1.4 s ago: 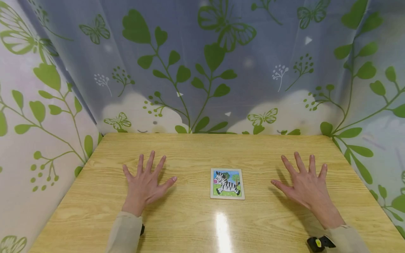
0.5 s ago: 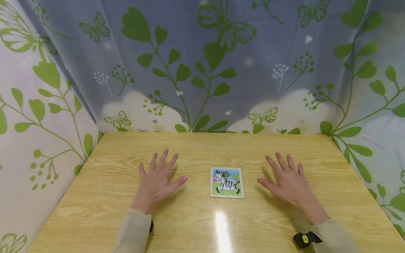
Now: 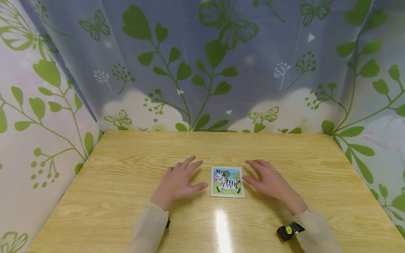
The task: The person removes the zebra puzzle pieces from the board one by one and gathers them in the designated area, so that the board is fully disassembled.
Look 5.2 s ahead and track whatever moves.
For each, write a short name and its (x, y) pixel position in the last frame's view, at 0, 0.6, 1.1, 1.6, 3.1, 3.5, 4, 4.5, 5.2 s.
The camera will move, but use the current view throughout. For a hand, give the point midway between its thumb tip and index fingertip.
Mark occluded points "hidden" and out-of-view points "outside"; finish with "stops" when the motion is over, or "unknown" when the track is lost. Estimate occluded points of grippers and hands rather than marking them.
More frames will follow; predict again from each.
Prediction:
blue and green puzzle piece with sky and tree: (236, 174) (236, 174) (236, 174) (236, 173) (248, 166) (260, 163) (263, 160) stops
left hand: (205, 170) (218, 176) (222, 178) stops
right hand: (243, 167) (235, 169) (235, 171) (236, 172) (248, 162) (259, 159) (263, 156) (263, 155) (244, 168)

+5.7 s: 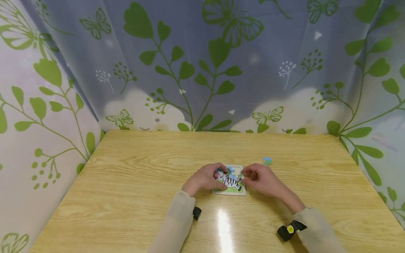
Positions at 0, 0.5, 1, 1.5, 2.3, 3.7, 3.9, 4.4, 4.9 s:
puzzle piece with zebra rump and tail: (237, 180) (237, 180) (239, 179) (239, 179) (238, 179) (268, 167) (273, 165) (278, 162) (280, 162)
right hand: (240, 175) (238, 176) (238, 176) (238, 176) (237, 174) (270, 162) (274, 160) (279, 157) (280, 157)

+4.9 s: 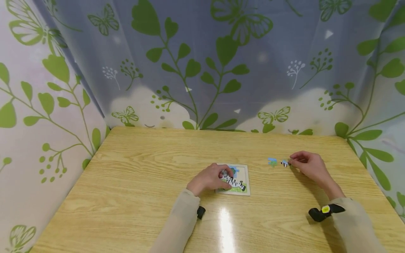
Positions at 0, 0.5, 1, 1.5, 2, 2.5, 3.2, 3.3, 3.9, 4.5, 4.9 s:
puzzle piece with zebra hind leg and grass: (242, 188) (242, 188) (242, 188) (242, 188) (242, 187) (242, 187) (242, 186) (242, 185) (251, 181) (267, 173) (277, 169)
right hand: (286, 158) (275, 162) (258, 174) (245, 182) (241, 185) (241, 184) (241, 183) (242, 182) (250, 176) (267, 168) (277, 164)

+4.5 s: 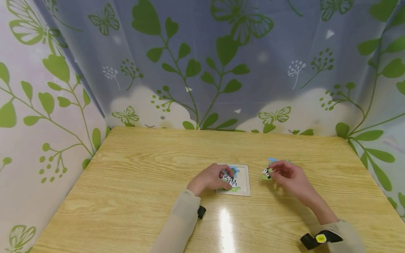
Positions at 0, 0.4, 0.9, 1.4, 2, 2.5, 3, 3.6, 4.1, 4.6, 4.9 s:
puzzle piece with zebra hind leg and grass: (268, 174) (278, 169) (293, 165) (300, 163) stops
left hand: (231, 180) (231, 180) (231, 180) (231, 180) (231, 180) (230, 179) (226, 169) stops
right hand: (267, 169) (277, 164) (292, 160) (298, 158) (298, 158) (292, 158) (272, 162) (252, 164) (240, 167) (238, 170) (238, 170)

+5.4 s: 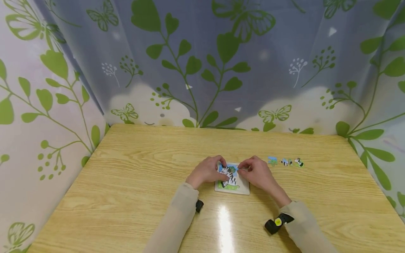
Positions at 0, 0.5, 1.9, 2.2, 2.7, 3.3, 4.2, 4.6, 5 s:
puzzle piece with sky and zebra mane: (232, 169) (232, 168) (244, 170) (255, 171) (271, 171) (273, 173) stops
left hand: (226, 170) (226, 170) (226, 170) (227, 173) (227, 179) stops
right hand: (237, 168) (237, 166) (249, 168) (259, 169) (273, 170) (276, 171) (254, 172) (240, 173) (234, 174)

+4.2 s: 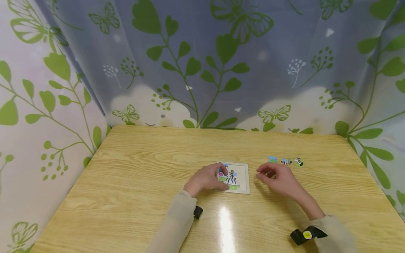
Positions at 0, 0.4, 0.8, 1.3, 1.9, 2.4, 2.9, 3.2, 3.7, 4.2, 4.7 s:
puzzle piece with striped zebra body: (232, 177) (232, 177) (232, 177) (232, 177) (232, 176) (232, 177) (232, 176) (232, 176) (237, 175) (253, 172) (273, 174)
right hand: (254, 172) (240, 173) (235, 174) (234, 175) (234, 175) (234, 174) (234, 174) (234, 174) (239, 171) (254, 168) (273, 169)

